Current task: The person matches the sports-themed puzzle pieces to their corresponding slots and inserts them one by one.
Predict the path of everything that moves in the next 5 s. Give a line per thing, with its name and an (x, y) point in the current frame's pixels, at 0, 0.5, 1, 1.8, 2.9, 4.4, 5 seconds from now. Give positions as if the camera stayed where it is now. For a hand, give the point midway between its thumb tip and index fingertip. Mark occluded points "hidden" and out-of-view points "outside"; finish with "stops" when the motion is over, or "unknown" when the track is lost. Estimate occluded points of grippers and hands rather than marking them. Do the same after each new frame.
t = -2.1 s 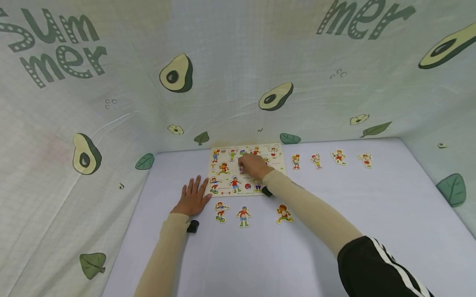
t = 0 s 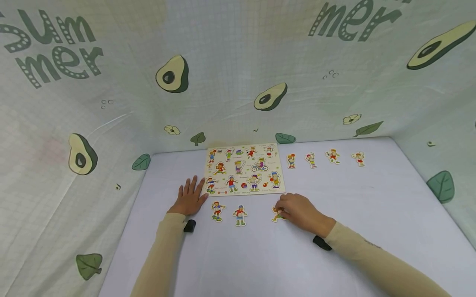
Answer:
running child puzzle piece: (278, 214) (279, 214) (275, 207) (264, 192) (245, 177) (222, 169) (220, 170)
right hand: (280, 217) (280, 215) (277, 207) (265, 193) (245, 176) (223, 167) (219, 169)

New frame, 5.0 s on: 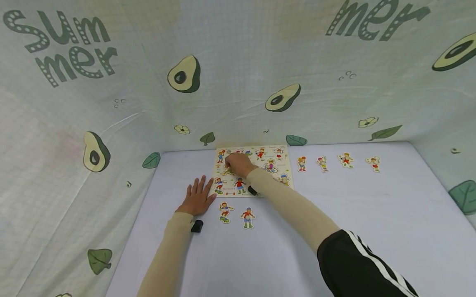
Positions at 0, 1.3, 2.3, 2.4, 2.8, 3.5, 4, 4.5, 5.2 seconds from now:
red-shirted skater puzzle piece: (248, 218) (248, 218) (248, 218) (248, 218) (248, 218) (248, 220) (247, 212) (245, 190) (241, 185)
right hand: (228, 169) (228, 169) (243, 209) (244, 214) (248, 223) (247, 222) (246, 213) (244, 193) (240, 186)

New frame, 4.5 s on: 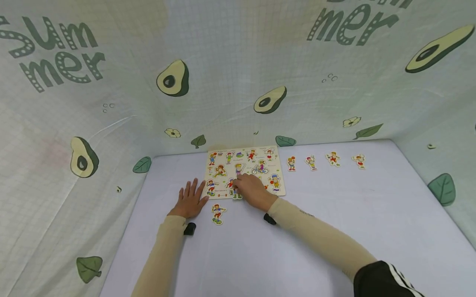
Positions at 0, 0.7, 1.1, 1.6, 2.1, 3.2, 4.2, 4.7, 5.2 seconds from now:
right hand: (236, 193) (231, 187) (231, 188) (231, 188) (231, 187) (231, 190) (215, 218) (215, 213) (216, 210)

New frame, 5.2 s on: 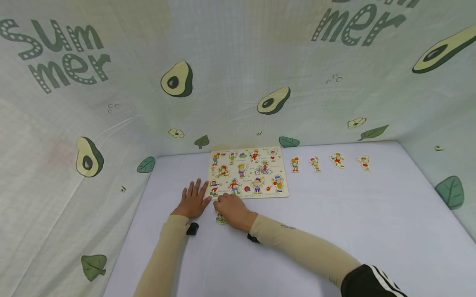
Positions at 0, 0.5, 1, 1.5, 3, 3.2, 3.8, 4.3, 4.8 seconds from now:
skateboarder puzzle piece: (221, 215) (221, 200) (219, 189) (216, 188) stops
right hand: (219, 211) (220, 198) (219, 188) (215, 185) (212, 186) (212, 186) (211, 186) (212, 187) (218, 188)

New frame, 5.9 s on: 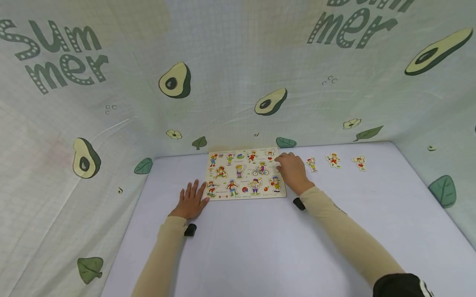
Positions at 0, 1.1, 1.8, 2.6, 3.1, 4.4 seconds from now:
orange-haired child puzzle piece: hidden (292, 166) (291, 166) (284, 160) (266, 158) (229, 160)
right hand: (278, 166) (296, 168) (296, 166) (286, 160) (266, 157) (228, 161)

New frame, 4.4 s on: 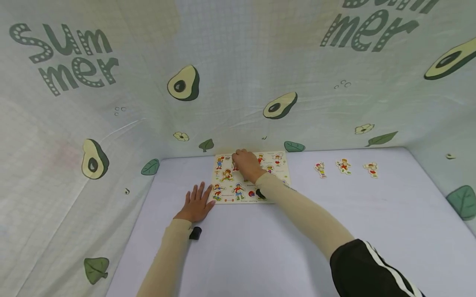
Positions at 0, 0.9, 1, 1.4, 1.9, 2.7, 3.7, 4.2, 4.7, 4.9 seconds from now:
orange-haired child puzzle piece: (236, 163) (221, 161) stops
right hand: (235, 164) (223, 162) (222, 162) (219, 161) (219, 161) (220, 164) (264, 161) (295, 164) (315, 168) (321, 169)

